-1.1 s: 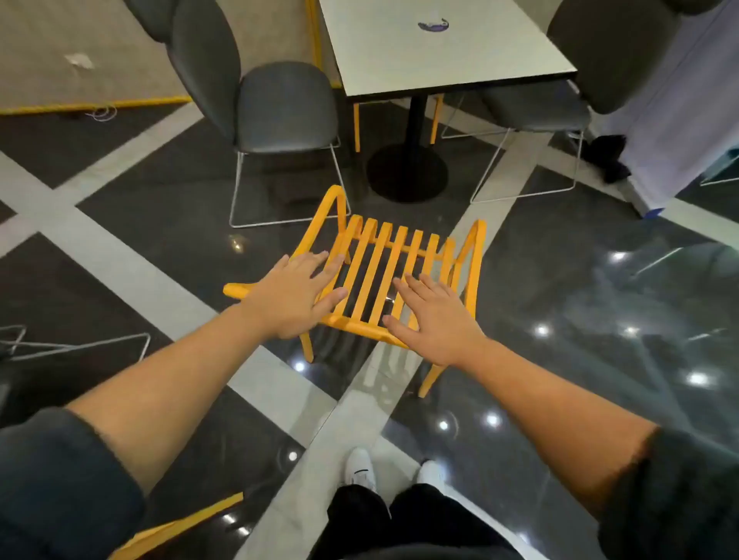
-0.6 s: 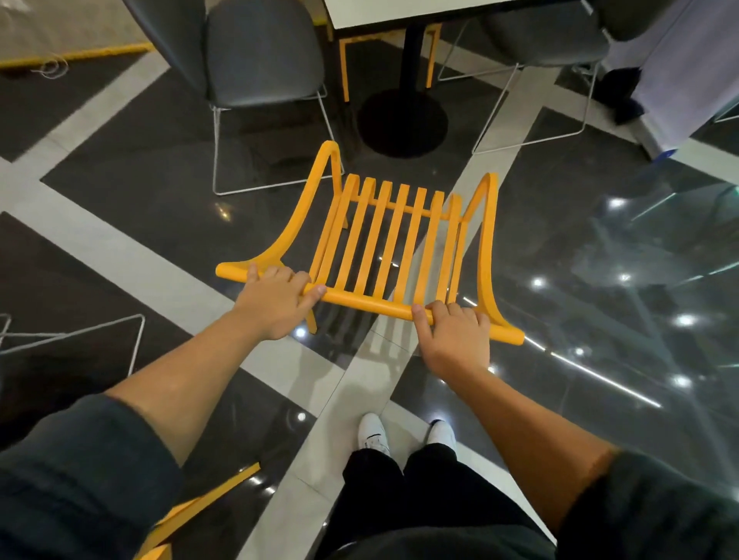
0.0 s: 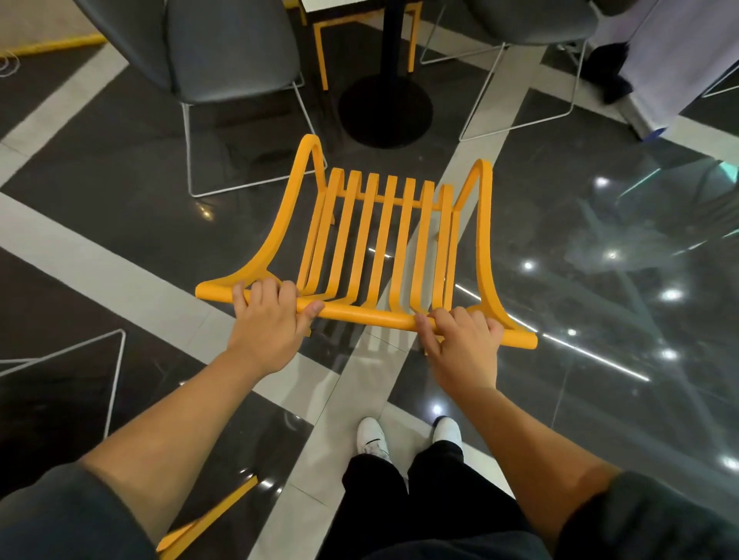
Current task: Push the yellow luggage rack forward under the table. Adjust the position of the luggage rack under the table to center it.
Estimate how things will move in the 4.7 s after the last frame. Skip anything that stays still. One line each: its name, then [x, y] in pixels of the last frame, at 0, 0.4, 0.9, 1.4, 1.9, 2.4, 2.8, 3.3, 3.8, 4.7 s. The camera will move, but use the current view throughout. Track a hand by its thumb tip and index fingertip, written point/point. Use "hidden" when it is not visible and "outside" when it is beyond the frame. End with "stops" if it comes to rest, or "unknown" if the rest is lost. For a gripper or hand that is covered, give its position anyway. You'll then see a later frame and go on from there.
yellow slatted chair (luggage rack): [381, 248] [398, 213] [410, 147] [416, 75] [418, 36] [421, 15] outside [419, 5] [419, 12] [466, 7]
left hand: [313, 303]/[286, 308] [344, 261]/[315, 271] [356, 181]/[330, 194] [363, 103]/[341, 123] [372, 60]/[349, 83] [377, 42]/[358, 64] [370, 40]/[357, 38] [379, 27]/[360, 29] [380, 40]/[361, 37] [438, 49]/[405, 54]
right hand: [426, 316]/[435, 334] [452, 268]/[461, 288] [454, 188]/[463, 208] [452, 113]/[458, 137] [456, 72]/[464, 94] [461, 51]/[468, 72] [486, 47]/[484, 51] [465, 36]/[466, 47] [468, 43]/[467, 58] [522, 36]/[514, 44]

